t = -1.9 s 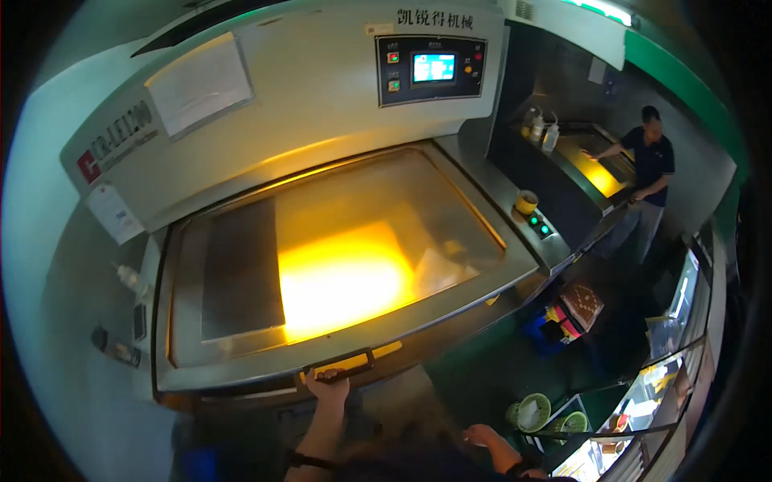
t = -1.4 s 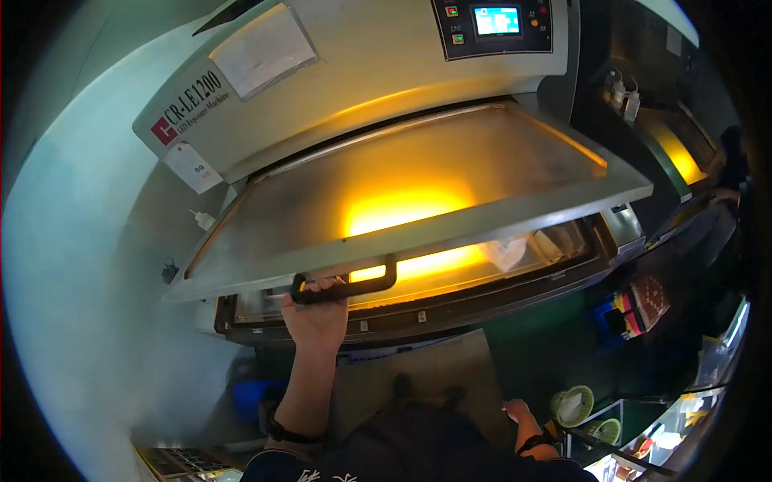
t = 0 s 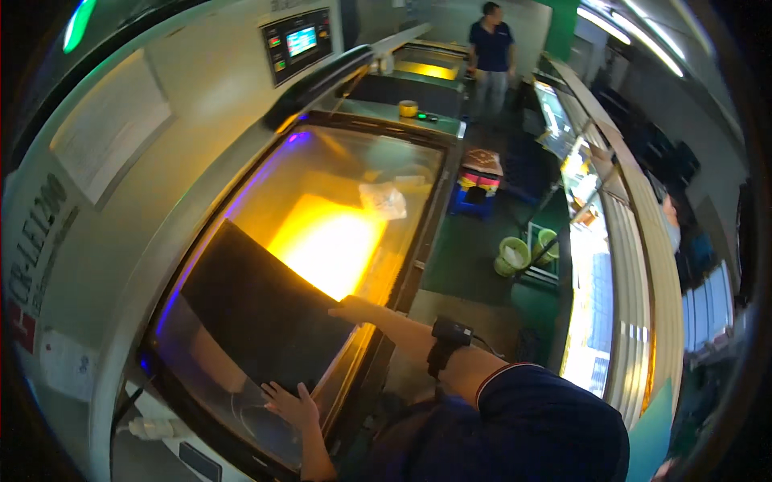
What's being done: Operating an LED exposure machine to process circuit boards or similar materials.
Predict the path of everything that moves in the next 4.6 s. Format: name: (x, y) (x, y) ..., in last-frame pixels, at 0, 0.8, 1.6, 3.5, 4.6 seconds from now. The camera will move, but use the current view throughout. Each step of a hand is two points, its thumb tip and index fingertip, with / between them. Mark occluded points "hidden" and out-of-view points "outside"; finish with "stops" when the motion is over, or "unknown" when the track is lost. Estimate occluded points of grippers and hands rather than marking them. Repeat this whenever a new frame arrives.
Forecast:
upper exposure frame with clear lid and black handle: (283, 120) (283, 120) (283, 120) (242, 168) (296, 265)
dark brown board: (265, 307) (524, 369) hidden hidden hidden
teal board: (650, 434) (650, 434) (640, 451) (244, 322) (243, 323)
left hand: (299, 382)/(269, 384) (412, 341)/(403, 323) (588, 436)/(587, 431) (301, 361)/(279, 351) (321, 338)/(294, 333)
right hand: (326, 314)/(348, 319) (502, 438)/(496, 442) (546, 428)/(542, 419) (292, 115)/(300, 86) (424, 312)/(421, 306)

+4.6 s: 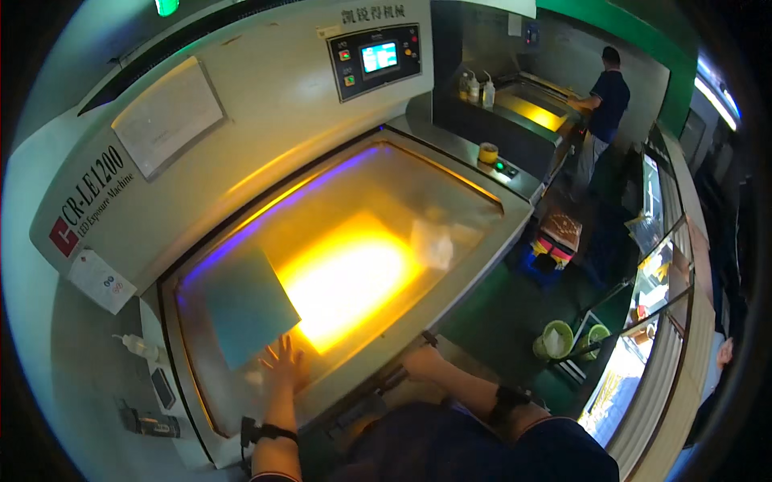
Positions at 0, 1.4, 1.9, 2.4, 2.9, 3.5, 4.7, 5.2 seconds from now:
upper exposure frame with clear lid and black handle: (338, 271) (332, 305) stops
yellow squeegee with dark edge: hidden hidden hidden hidden (486, 353) (473, 288) (229, 264) (277, 340)
left hand: (307, 350)/(289, 334) (342, 359)/(307, 342) (359, 356)/(303, 339) (363, 352)/(307, 336) (358, 348)/(306, 331) (369, 355)/(336, 320) (206, 292)/(204, 272) (241, 368)/(238, 350)
right hand: (413, 374)/(414, 367) (412, 419)/(407, 415) (427, 327)/(424, 321) (426, 344)/(421, 336) (507, 381)/(504, 374) (529, 320)/(525, 307) (265, 249)/(247, 242) (311, 323)/(293, 313)

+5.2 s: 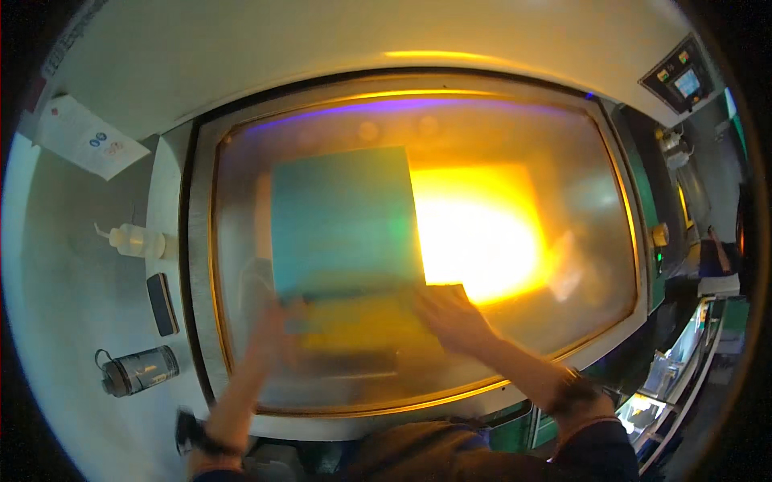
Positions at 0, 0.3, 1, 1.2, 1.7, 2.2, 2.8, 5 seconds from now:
yellow squeegee with dark edge: (368, 321) (381, 315) (379, 140) (393, 248) (442, 374) (484, 350) (505, 341) (478, 354)
left hand: (292, 330)/(296, 303) (316, 330)/(324, 294) (312, 151)/(323, 131) (325, 266)/(322, 247) (364, 403)/(372, 372) (427, 402)/(441, 367) (441, 390)/(450, 354) (427, 388)/(435, 363)
right hand: (427, 318)/(410, 293) (456, 307)/(436, 288) (448, 143)/(421, 125) (457, 260)/(439, 239) (499, 378)/(487, 359) (633, 277)/(653, 265) (643, 260)/(652, 251) (519, 345)/(512, 335)

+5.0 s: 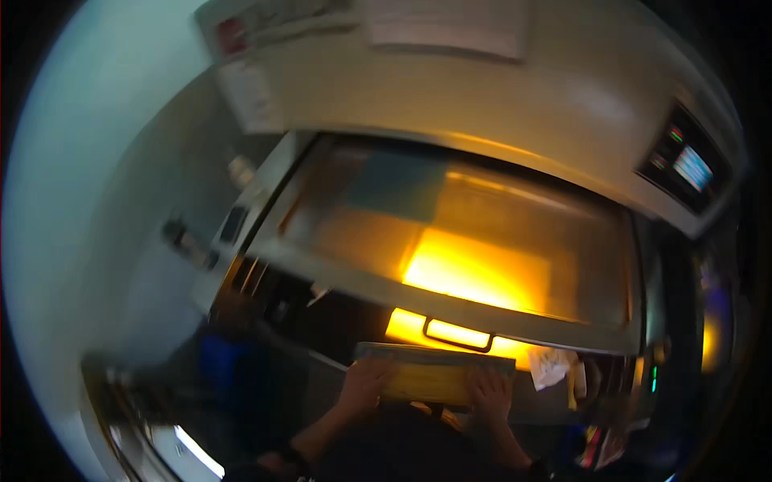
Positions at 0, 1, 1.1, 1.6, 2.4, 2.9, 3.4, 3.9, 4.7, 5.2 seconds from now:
lower exposure frame with clear lid and black handle: hidden (448, 247) (450, 250) (454, 284) (413, 263) (419, 246) hidden hidden hidden hidden
teal board: hidden (402, 204) (402, 204) (402, 204) (402, 204) (389, 328) (360, 472) outside outside outside
left hand: (378, 385)/(396, 361) (320, 384)/(326, 365) (304, 378)/(311, 359) (293, 381)/(312, 355) (157, 276)/(218, 234) (164, 256)/(232, 213) (329, 317)/(348, 287) outside unknown
right hand: (471, 389)/(468, 375) (435, 343)/(450, 332) (433, 355)/(449, 350) (417, 422)/(439, 423) (447, 360)/(468, 360) (416, 351)/(435, 360) outside/(326, 475) outside outside outside

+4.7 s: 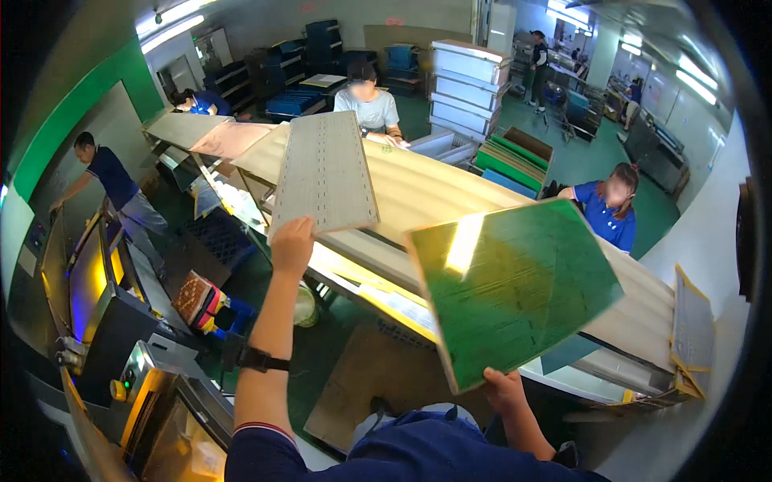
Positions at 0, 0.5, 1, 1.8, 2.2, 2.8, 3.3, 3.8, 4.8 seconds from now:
lower exposure frame with clear lid and black handle: (90, 434) (90, 434) (90, 434) (90, 434) (90, 434) (90, 434) outside outside outside
green circuit board: (507, 289) (329, 246) (322, 311) outside outside outside outside stops
long grey circuit board: (323, 175) (400, 262) (407, 286) outside outside outside outside stops
left hand: (312, 237)/(309, 219) (356, 390)/(368, 363) (345, 390)/(342, 378) outside outside outside outside outside outside
right hand: (486, 371)/(486, 349) (451, 314)/(447, 310) (463, 356)/(457, 338) (329, 481)/(322, 478) outside outside outside (343, 468)/(329, 462) (290, 448)/(288, 445)

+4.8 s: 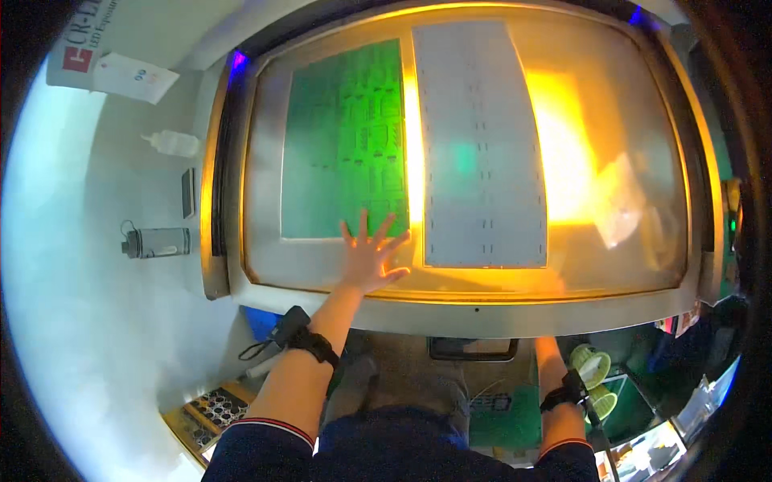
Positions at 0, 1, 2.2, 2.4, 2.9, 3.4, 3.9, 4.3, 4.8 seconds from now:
yellow squeegee with dark edge: hidden (551, 330) (360, 177) (368, 316) (389, 54) (407, 294) (469, 307) (477, 66) (490, 170)
left hand: (410, 273)/(407, 233) (416, 277)/(412, 220) (291, 189)/(304, 163) (295, 309)/(313, 281) (324, 66)/(335, 43) (337, 276)/(352, 246) (400, 325)/(425, 288) (419, 67)/(433, 44) (427, 195)/(439, 150)
right hand: (539, 283)/(542, 277) (574, 410)/(579, 395) (409, 173)/(387, 145) (413, 313)/(399, 290) (434, 44)/(410, 26) (469, 277)/(453, 251) (541, 317)/(531, 291) (542, 63)/(518, 42) (564, 171)/(541, 147)

